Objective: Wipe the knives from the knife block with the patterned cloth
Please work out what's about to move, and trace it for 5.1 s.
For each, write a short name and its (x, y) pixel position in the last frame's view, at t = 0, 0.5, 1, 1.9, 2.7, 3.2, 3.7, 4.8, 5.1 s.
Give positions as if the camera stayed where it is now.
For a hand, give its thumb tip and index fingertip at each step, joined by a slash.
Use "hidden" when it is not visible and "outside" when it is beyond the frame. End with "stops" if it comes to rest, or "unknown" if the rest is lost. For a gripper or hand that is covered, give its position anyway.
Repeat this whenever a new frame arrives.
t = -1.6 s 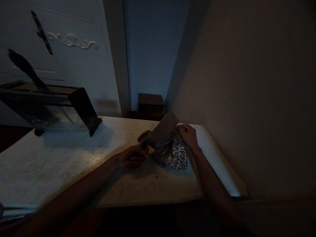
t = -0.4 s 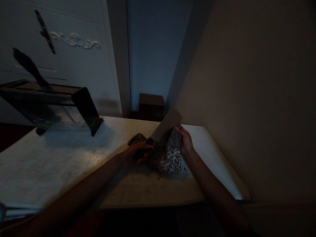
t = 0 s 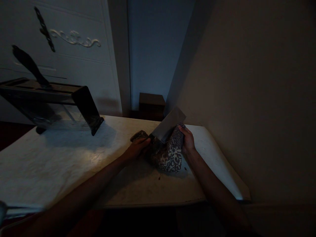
steel cleaver with black handle: (165, 128) (162, 124) (151, 114) (157, 112) (166, 114) (170, 115) (172, 115) (176, 114) (177, 116)
patterned cloth: (169, 153) (170, 153) (165, 154) (162, 160) (163, 162) (166, 159) (166, 158) (164, 161) (164, 161)
left hand: (152, 139)/(150, 146) (148, 136)/(149, 145) (144, 131)/(149, 136) (157, 147)/(156, 133) (153, 149)/(153, 146) (154, 146)/(154, 142) (155, 149)/(156, 145) (155, 149)/(152, 146) (156, 148)/(151, 148)
right hand: (179, 127)/(178, 126) (180, 128)/(177, 127) (170, 130)/(167, 129) (153, 144)/(152, 134) (156, 138)/(158, 133) (169, 129)/(169, 133) (169, 129)/(165, 133) stops

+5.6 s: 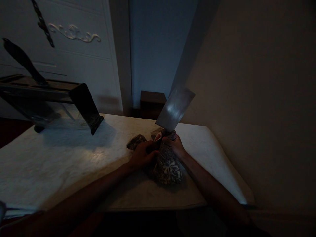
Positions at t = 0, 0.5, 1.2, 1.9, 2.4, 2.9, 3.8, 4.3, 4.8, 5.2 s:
steel cleaver with black handle: (173, 115) (172, 106) (180, 108) (184, 113) (186, 117) (181, 123) (176, 124) (168, 127) (164, 129) (138, 113)
patterned cloth: (166, 165) (165, 166) (163, 163) (163, 165) (163, 166) (162, 162) (164, 161) (166, 167) (163, 170) (160, 167)
left hand: (158, 151)/(155, 151) (156, 149)/(156, 144) (154, 139)/(151, 142) (158, 146)/(155, 145) (158, 146)/(155, 141) (153, 139)/(152, 137) (151, 147)/(152, 138) (157, 159)/(166, 155) (157, 154)/(158, 146) (117, 118)/(103, 113)
right hand: (162, 138)/(160, 135) (155, 144)/(156, 140) (167, 135)/(165, 133) (164, 138)/(162, 135) (159, 143)/(158, 137) (165, 134)/(165, 139) (172, 131)/(170, 133) (168, 133)/(163, 134) (165, 136)/(164, 140) (162, 139)/(162, 142)

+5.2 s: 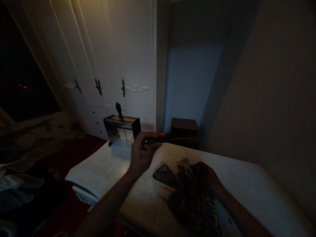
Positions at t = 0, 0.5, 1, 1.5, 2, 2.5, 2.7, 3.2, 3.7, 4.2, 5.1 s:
steel cleaver with black handle: (174, 140) (133, 116) (110, 100) (111, 103) (113, 105) (116, 104) (116, 103) (118, 102) (118, 103) (118, 104) (127, 120)
patterned cloth: (192, 199) (191, 193) (189, 182) (190, 185) (189, 187) (191, 187) stops
left hand: (162, 142)/(154, 137) (116, 83)/(107, 79) (97, 64)/(86, 55) (108, 73)/(103, 62) (112, 77)/(109, 66) (120, 78)/(119, 68) (120, 77)/(118, 68) (120, 76)/(117, 67) (119, 77)/(117, 67) (122, 81)/(120, 73) (130, 105)/(129, 99)
right hand: (194, 166)/(194, 170) (194, 166)/(192, 168) (194, 167)/(191, 166) stops

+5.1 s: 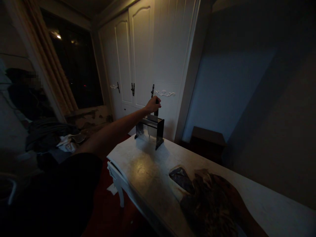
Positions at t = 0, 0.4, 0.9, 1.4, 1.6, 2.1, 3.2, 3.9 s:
steel cleaver with black handle: (155, 118) (154, 125) (153, 126) (153, 126) (154, 126) (156, 122) stops
honing steel with black handle: hidden hidden (148, 106) (148, 106) (148, 106) (148, 106) (149, 116) (149, 102)
left hand: (159, 106)/(159, 102) (159, 111)/(159, 107) (159, 112)/(159, 108) (159, 113)/(157, 108) (159, 112)/(157, 107) (154, 102)/(152, 104) (150, 110)/(149, 109) (149, 92)/(147, 91)

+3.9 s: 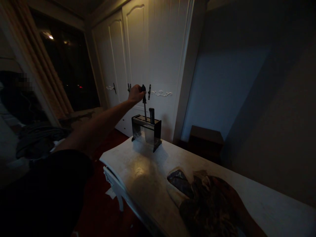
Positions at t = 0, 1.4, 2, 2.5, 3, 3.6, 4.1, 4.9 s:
patterned cloth: (206, 204) (208, 205) (209, 206) (215, 210) (216, 207) (214, 204) (216, 199) (225, 197)
honing steel with black handle: (145, 103) (201, 141) (217, 172) (225, 178) (226, 175) (228, 177) (218, 170) (203, 163)
left hand: (145, 93)/(143, 92) (188, 126)/(182, 126) (204, 171)/(196, 166) (208, 186)/(207, 181) (202, 183)/(207, 183) (199, 178)/(207, 176) (195, 164)/(198, 164) (187, 159)/(192, 157)
right hand: (213, 178)/(209, 179) (224, 174)/(211, 177) (234, 174)/(218, 172) (232, 179)/(220, 170) (221, 179)/(221, 177) (223, 181)/(225, 177) (230, 178)/(232, 173) (248, 182)/(247, 179)

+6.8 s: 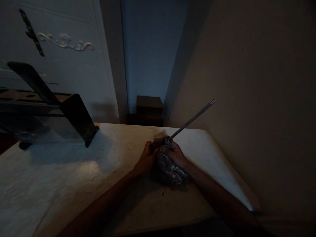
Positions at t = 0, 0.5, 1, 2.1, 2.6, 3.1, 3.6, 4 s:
honing steel with black handle: (172, 137) (179, 135) (174, 132) (176, 134) (175, 137) (174, 139) stops
left hand: (159, 147)/(157, 145) (156, 144)/(154, 141) (164, 156)/(161, 145) (158, 149)/(155, 150) (156, 149)/(156, 144) stops
right hand: (162, 148)/(160, 143) (169, 141)/(169, 139) (170, 138)/(166, 138) (169, 140)/(167, 139) (166, 144)/(166, 140) (165, 146)/(164, 145) stops

